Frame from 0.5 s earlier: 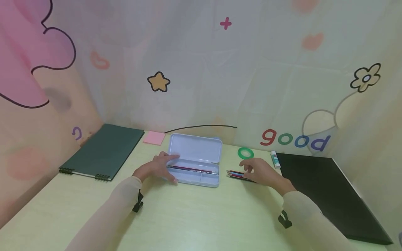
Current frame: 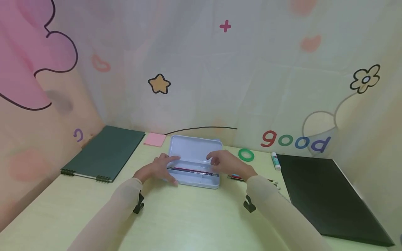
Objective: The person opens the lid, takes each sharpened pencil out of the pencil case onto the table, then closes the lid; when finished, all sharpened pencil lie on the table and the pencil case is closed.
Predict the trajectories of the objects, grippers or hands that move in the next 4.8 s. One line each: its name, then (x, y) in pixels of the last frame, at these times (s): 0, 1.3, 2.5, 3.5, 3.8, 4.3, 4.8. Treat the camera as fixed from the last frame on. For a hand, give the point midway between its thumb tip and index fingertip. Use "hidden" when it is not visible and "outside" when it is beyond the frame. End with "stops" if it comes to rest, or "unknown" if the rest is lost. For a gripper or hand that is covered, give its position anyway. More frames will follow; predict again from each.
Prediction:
red pencil: (192, 171) (188, 171) (189, 170) (231, 175) (241, 180) (250, 181) (251, 182)

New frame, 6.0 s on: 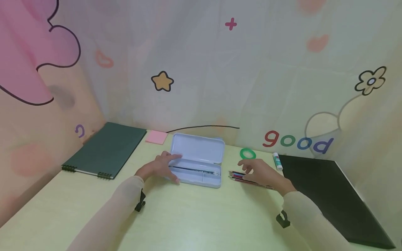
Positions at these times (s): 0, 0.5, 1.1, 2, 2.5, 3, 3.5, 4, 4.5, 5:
dark green pencil: (194, 170) (194, 170) (194, 170) (191, 169) (192, 169) (196, 170) (208, 170) (221, 175) (243, 180) (252, 183)
right hand: (240, 169) (209, 164) (195, 166) (194, 167) (195, 167) (196, 168) (204, 168) (216, 172) (236, 176) (249, 183)

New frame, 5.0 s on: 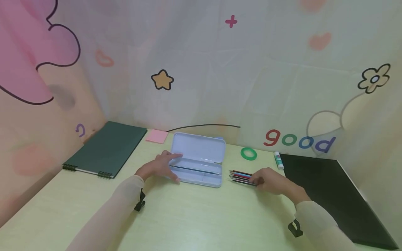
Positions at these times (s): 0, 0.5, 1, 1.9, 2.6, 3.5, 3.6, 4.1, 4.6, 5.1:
teal striped pencil: (195, 169) (195, 169) (195, 169) (195, 169) (195, 169) (192, 169) (193, 169) (203, 168) (216, 169) (231, 174)
right hand: (250, 182) (252, 183) (253, 179) (233, 165) (198, 165) (195, 167) (195, 167) (199, 165) (212, 167) (230, 171)

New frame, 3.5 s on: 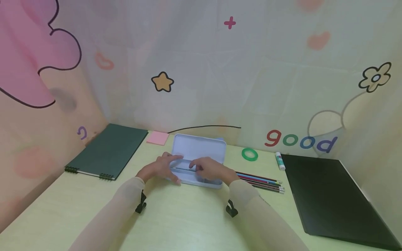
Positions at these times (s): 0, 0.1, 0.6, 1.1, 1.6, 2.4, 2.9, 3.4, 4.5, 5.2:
teal striped pencil: (192, 170) (194, 170) (203, 169) (217, 170) (231, 174) (252, 185) (253, 185) (252, 185) (262, 190) (262, 190)
right hand: (195, 168) (196, 168) (200, 166) (213, 168) (230, 172) (253, 183) (254, 181) (253, 178) (200, 167) (196, 170)

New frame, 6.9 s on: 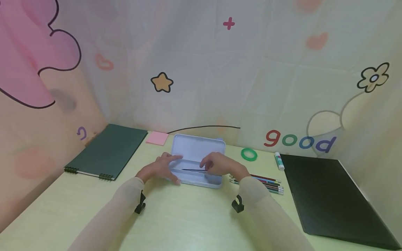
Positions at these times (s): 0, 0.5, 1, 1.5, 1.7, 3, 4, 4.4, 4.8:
dark blue striped pencil: (207, 170) (210, 173) (218, 174) (235, 180) (246, 182) (255, 188) stops
right hand: (205, 168) (209, 171) (220, 173) (236, 178) (242, 180) (259, 185) (232, 143) (229, 137) (229, 143)

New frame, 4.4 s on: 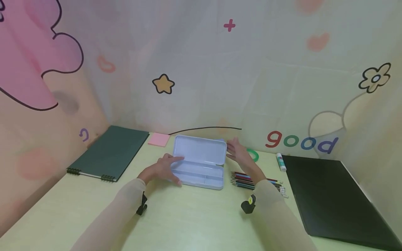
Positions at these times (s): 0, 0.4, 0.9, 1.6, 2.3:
lavender pencil case: (199, 165) (199, 167) (197, 169) (199, 173) (196, 174)
left hand: (186, 167) (186, 167) (183, 161) (195, 170) (195, 181)
right hand: (230, 138) (230, 144) (225, 153) (216, 173) (217, 182)

